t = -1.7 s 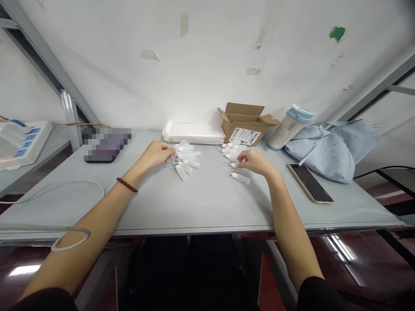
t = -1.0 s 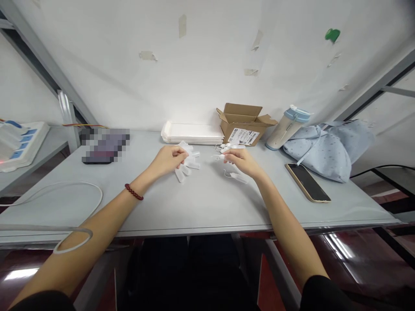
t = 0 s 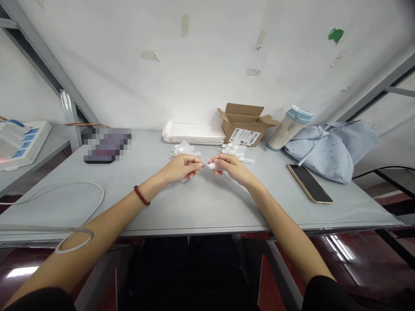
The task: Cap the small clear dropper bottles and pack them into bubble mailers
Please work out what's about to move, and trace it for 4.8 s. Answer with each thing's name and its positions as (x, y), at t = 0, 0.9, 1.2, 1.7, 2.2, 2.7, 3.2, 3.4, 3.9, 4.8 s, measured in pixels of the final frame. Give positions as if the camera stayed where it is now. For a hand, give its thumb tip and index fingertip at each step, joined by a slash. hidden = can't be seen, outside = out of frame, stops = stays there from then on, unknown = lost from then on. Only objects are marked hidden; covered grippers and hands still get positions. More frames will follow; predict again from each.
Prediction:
small clear dropper bottle: (213, 166) (213, 166) (213, 164) (212, 165) (212, 165) (211, 166) (211, 164) (212, 163) (185, 152) (187, 150)
left hand: (204, 165)/(201, 170) (204, 165)/(201, 171) (203, 164)/(201, 168) (206, 167)/(201, 173) (205, 169)/(201, 175) (205, 170)/(201, 176) (208, 176)/(208, 175) (207, 169)/(205, 171) (183, 149)/(182, 151) (176, 150)/(177, 152)
right hand: (214, 162)/(211, 167) (212, 161)/(209, 167) (208, 164)/(206, 166) (207, 167)/(204, 167) (206, 169)/(203, 166) (206, 169)/(203, 167) (206, 167)/(204, 164) (207, 166)/(206, 164) (219, 153)/(218, 156) (235, 182)/(240, 176)

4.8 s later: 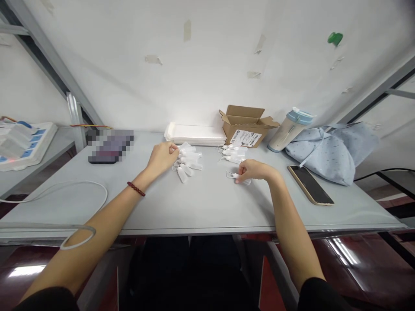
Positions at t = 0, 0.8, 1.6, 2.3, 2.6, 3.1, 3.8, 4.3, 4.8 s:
small clear dropper bottle: (241, 178) (220, 168) (217, 167) (215, 169) (216, 169) (215, 170) (214, 170) (214, 171) (213, 173)
left hand: (178, 151)/(179, 153) (201, 167)/(202, 166) (205, 170)/(205, 175) (206, 171)/(197, 180) (205, 172)/(198, 181) (206, 173)/(198, 182) (208, 174)/(204, 182) stops
right hand: (236, 183)/(241, 177) (217, 171)/(220, 172) (214, 168)/(217, 173) (215, 169)/(215, 176) (215, 170)/(215, 176) (214, 170)/(215, 177) (213, 170)/(214, 177) stops

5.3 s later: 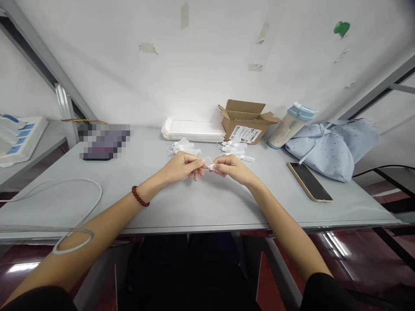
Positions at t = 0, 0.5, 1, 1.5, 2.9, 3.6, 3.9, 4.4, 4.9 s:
small clear dropper bottle: (213, 167) (194, 161) (189, 162) (193, 165) (190, 164) hidden hidden hidden hidden
small clear dropper bottle: (248, 158) (248, 158) (248, 158) (248, 158) (247, 159) (216, 156) stops
left hand: (207, 162)/(203, 176) (194, 157)/(190, 163) (179, 161)/(174, 168) (183, 163)/(178, 169) (179, 144)/(179, 149) (193, 151)/(195, 147) (195, 157)/(196, 163) (198, 156)/(197, 164) (199, 152)/(201, 160)
right hand: (212, 166)/(213, 174) (211, 157)/(213, 154) (201, 279)/(198, 273) (195, 289)/(197, 293) (244, 162)/(249, 163) (216, 157)/(215, 159) stops

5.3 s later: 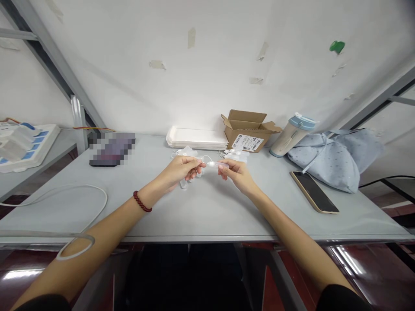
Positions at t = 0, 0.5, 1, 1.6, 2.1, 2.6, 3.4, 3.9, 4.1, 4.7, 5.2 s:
small clear dropper bottle: (216, 164) (215, 164) (215, 165) (214, 169) (212, 171) (214, 167) (213, 167) (192, 152) (193, 153) (193, 153) hidden
left hand: (203, 161)/(205, 169) (203, 161)/(205, 169) (204, 163)/(205, 170) (204, 168)/(204, 176) (203, 170)/(203, 178) (205, 162)/(203, 171) (204, 166)/(200, 173) (182, 148)/(181, 154) (181, 150)/(181, 155) (186, 149)/(187, 152) (196, 157)/(198, 160)
right hand: (218, 166)/(215, 166) (218, 166)/(215, 167) (217, 167)/(215, 168) (215, 170)/(211, 170) (213, 172)/(209, 175) (216, 168)/(211, 170) (217, 166)/(214, 175) (232, 159)/(230, 161) (233, 161)/(232, 161) (229, 168)/(230, 166) (224, 163)/(223, 165)

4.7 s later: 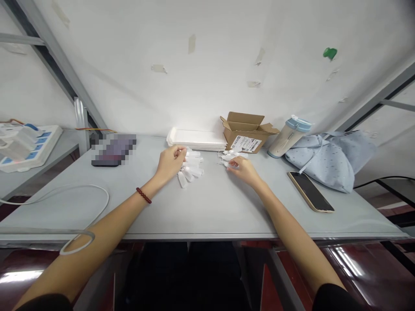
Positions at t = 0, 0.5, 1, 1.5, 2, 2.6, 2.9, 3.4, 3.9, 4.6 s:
small clear dropper bottle: (231, 165) (226, 163) (221, 166) (219, 167) (219, 168) (219, 168) (218, 168) (215, 172) stops
left hand: (186, 150)/(187, 153) (195, 158)/(197, 160) (206, 167)/(205, 174) (208, 165)/(204, 172) (208, 165)/(206, 171) (207, 165)/(205, 171) (207, 167)/(204, 173) (206, 170)/(203, 177) (206, 171)/(203, 178) (207, 174)/(203, 178)
right hand: (227, 169)/(228, 167) (223, 163)/(222, 166) (219, 165)/(217, 167) (219, 166)/(215, 169) (218, 168)/(214, 171) (218, 167)/(214, 170) (217, 168)/(213, 171) (214, 173)/(211, 175) stops

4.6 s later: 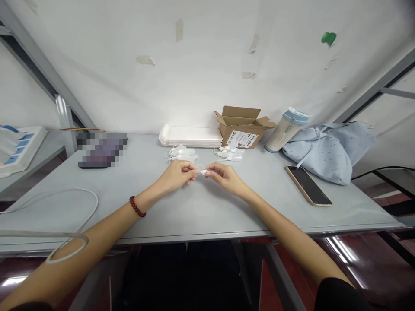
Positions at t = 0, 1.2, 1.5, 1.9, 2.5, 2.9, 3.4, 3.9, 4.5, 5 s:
small clear dropper bottle: (208, 173) (183, 155) (183, 154) (183, 154) hidden hidden hidden hidden hidden hidden
small clear dropper bottle: hidden (231, 155) (231, 155) (231, 155) (227, 152) (215, 155) (211, 159) (210, 161) (208, 163) (207, 165)
left hand: (201, 172)/(198, 177) (178, 155)/(174, 158) (172, 147)/(170, 154) (175, 146)/(172, 154) (180, 150)/(177, 157) (192, 158)/(194, 161) (195, 160)/(196, 166) (198, 160)/(197, 168) (197, 162)/(195, 168) (199, 164)/(195, 172)
right hand: (206, 172)/(203, 174) (233, 157)/(231, 149) (234, 157)/(232, 150) (230, 159)/(231, 153) (230, 152)/(228, 153) (224, 153)/(222, 157) (220, 155)/(217, 159) (220, 156)/(216, 160) (215, 160)/(214, 164) (215, 162)/(214, 166)

